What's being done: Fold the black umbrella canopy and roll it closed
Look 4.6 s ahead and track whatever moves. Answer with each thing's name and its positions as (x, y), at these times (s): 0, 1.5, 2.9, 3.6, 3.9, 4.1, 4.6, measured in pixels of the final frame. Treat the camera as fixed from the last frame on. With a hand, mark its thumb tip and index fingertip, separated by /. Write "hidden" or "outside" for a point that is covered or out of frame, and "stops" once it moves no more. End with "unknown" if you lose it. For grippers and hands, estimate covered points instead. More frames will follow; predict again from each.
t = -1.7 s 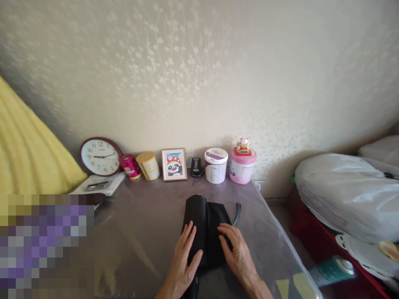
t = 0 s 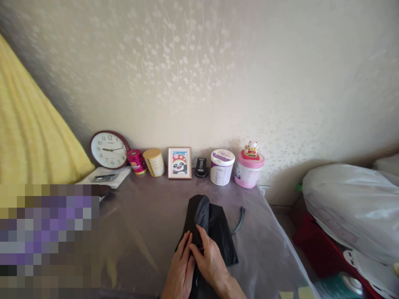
left hand: (191, 255)/(192, 235) (185, 250)/(188, 232) (191, 233)/(195, 230) (199, 239)/(204, 224) (193, 246)/(195, 228) (190, 251)/(191, 231) (190, 251)/(191, 230)
right hand: (195, 245)/(194, 226) (197, 239)/(187, 233) (177, 257)/(171, 251) (198, 250)/(191, 257) (201, 241)/(192, 229) (212, 237)/(206, 227) (227, 231)/(229, 220)

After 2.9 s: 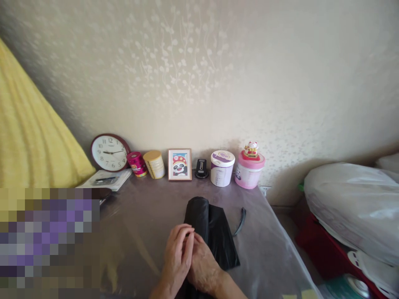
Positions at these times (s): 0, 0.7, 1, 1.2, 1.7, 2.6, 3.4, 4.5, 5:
left hand: (191, 235)/(195, 232) (200, 241)/(205, 226) (193, 249)/(196, 230) (191, 254)/(191, 233) (191, 253)/(191, 233) (190, 254)/(190, 233) (181, 260)/(186, 249) (205, 227)/(214, 230) (188, 214)/(192, 204)
right hand: (178, 260)/(171, 254) (198, 253)/(191, 260) (202, 244)/(193, 232) (213, 240)/(206, 229) (228, 233)/(230, 222) (202, 247)/(203, 228) (190, 252)/(184, 240) (185, 261)/(177, 259) (185, 261)/(177, 260)

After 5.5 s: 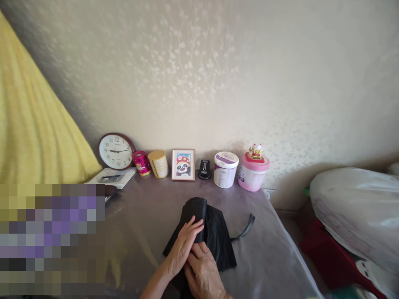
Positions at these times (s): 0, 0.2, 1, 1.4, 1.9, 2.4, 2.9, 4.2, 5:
left hand: (195, 235)/(205, 226) (188, 243)/(194, 227) unknown
right hand: (186, 262)/(181, 262) (187, 264)/(181, 265) (235, 236)/(231, 230) (236, 237)/(232, 231) (230, 237)/(229, 231) (228, 237)/(228, 231) (228, 239)/(227, 232) (194, 239)/(194, 224) (182, 252)/(178, 242)

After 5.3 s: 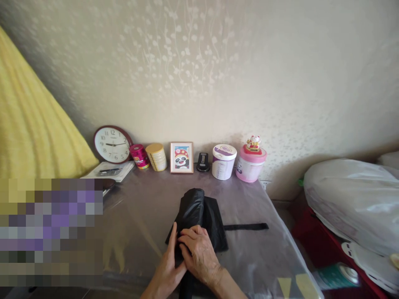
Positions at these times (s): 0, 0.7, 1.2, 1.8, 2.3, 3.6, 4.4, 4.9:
left hand: (186, 253)/(175, 225) (199, 221)/(208, 216) (188, 196)/(190, 189) (186, 212)/(186, 219) (197, 217)/(203, 212) unknown
right hand: (182, 244)/(177, 243) (182, 253)/(174, 248) (182, 254)/(174, 251) (182, 253)/(173, 252) (183, 254)/(173, 252) (217, 228)/(220, 219) (193, 229)/(192, 214) (190, 231)/(188, 217)

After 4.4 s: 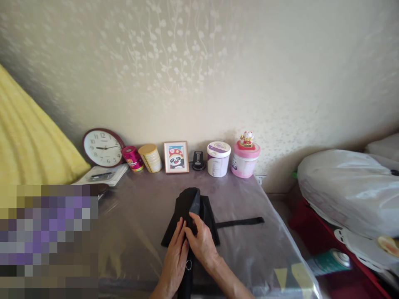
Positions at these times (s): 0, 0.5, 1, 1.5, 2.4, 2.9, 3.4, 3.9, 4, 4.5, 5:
left hand: (186, 239)/(186, 223) (185, 239)/(184, 222) (187, 240)/(183, 222) (188, 236)/(182, 220) (185, 238)/(183, 221) (174, 241)/(177, 229) (199, 220)/(206, 215) (189, 234)/(189, 216) (187, 236)/(187, 218) stops
right hand: (189, 228)/(188, 213) (187, 230)/(184, 216) (185, 233)/(181, 219) (195, 225)/(188, 223) (193, 198)/(196, 188) (177, 233)/(171, 226) (170, 264)/(164, 262) (215, 223)/(214, 212) (214, 224)/(215, 212) (203, 232)/(204, 217) (197, 239)/(191, 227)

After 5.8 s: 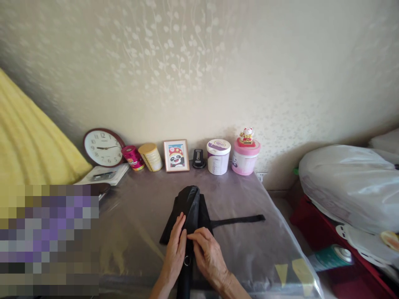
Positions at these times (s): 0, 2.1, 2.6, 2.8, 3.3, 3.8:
right hand: (199, 240)/(188, 233) (188, 212)/(194, 200) (188, 211)/(194, 201) (187, 211)/(194, 201) (188, 211)/(195, 201) (191, 208)/(205, 199)

